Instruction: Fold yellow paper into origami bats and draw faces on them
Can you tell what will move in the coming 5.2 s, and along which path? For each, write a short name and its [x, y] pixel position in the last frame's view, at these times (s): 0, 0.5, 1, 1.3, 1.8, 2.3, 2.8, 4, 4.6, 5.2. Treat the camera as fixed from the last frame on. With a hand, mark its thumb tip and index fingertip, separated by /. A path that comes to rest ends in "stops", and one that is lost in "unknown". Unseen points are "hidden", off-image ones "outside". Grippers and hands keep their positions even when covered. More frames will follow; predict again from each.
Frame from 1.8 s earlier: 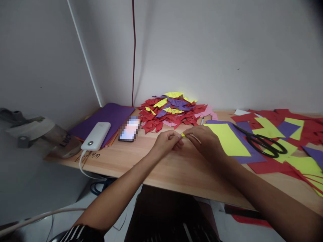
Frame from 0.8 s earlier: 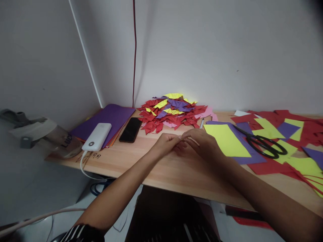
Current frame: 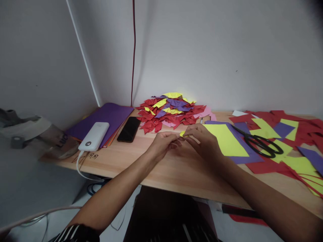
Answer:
left hand: [181, 136]/[183, 139] [181, 135]/[181, 141] [180, 137]/[181, 143] [177, 138]/[179, 145] [182, 138]/[182, 142] [181, 138]/[181, 143] [180, 138]/[180, 142] [180, 137]/[177, 142] [180, 138]/[182, 141] [182, 138]/[181, 143]

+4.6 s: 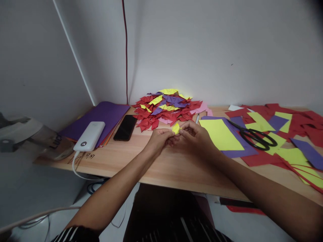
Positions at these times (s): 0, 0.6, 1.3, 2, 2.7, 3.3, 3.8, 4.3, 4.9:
left hand: [176, 134]/[178, 138] [178, 135]/[178, 140] [177, 135]/[175, 140] [178, 137]/[173, 143] [176, 137]/[172, 142] [177, 137]/[173, 141] [177, 136]/[174, 141] [174, 134]/[172, 136] [178, 134]/[176, 136]
right hand: [180, 131]/[181, 133] [180, 132]/[182, 132] [180, 135]/[181, 138] [180, 134]/[183, 139] [179, 137]/[182, 139] [179, 137]/[182, 139] [178, 136]/[181, 138] [179, 135]/[181, 133] [180, 135]/[181, 133]

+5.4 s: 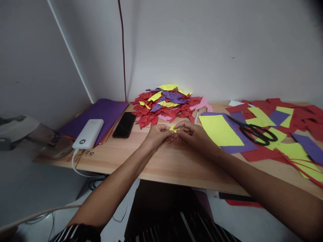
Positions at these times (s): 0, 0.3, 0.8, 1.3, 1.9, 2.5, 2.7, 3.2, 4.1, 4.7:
right hand: [179, 133]/[176, 130] [178, 132]/[177, 130] [179, 132]/[178, 132] [177, 133]/[177, 132] [177, 132]/[182, 135] stops

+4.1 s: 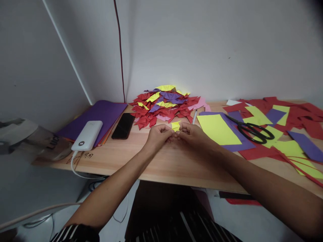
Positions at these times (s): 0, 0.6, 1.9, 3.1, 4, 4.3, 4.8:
yellow origami bat: [175, 126] [176, 126] [176, 125] [171, 126] [176, 129] [176, 132] [177, 134]
left hand: [175, 131]/[173, 134] [176, 130]/[172, 132] [175, 131]/[169, 126] [175, 130]/[172, 124] [173, 131]/[172, 127] [176, 134]/[175, 130] [171, 133]/[171, 129]
right hand: [176, 135]/[181, 135] [177, 133]/[181, 134] [176, 130]/[179, 132] [175, 130]/[177, 133] [185, 124]/[191, 132] [181, 128]/[178, 123] [185, 134]/[178, 131]

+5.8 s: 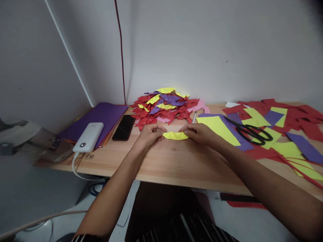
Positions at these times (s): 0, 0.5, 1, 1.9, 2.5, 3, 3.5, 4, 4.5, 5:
white pen with black ends: [194, 118] [194, 118] [194, 122] [221, 97] [195, 127] [194, 132] stops
left hand: [163, 134]/[166, 131] [174, 142]/[178, 132] [172, 140]/[178, 137] [172, 135]/[176, 135] [168, 134]/[172, 133] [170, 136]/[174, 136] stops
right hand: [186, 133]/[181, 134] [184, 134]/[180, 134] [194, 120]/[190, 122] [204, 103]/[202, 105] [182, 131]/[181, 131] [180, 135]/[181, 136] stops

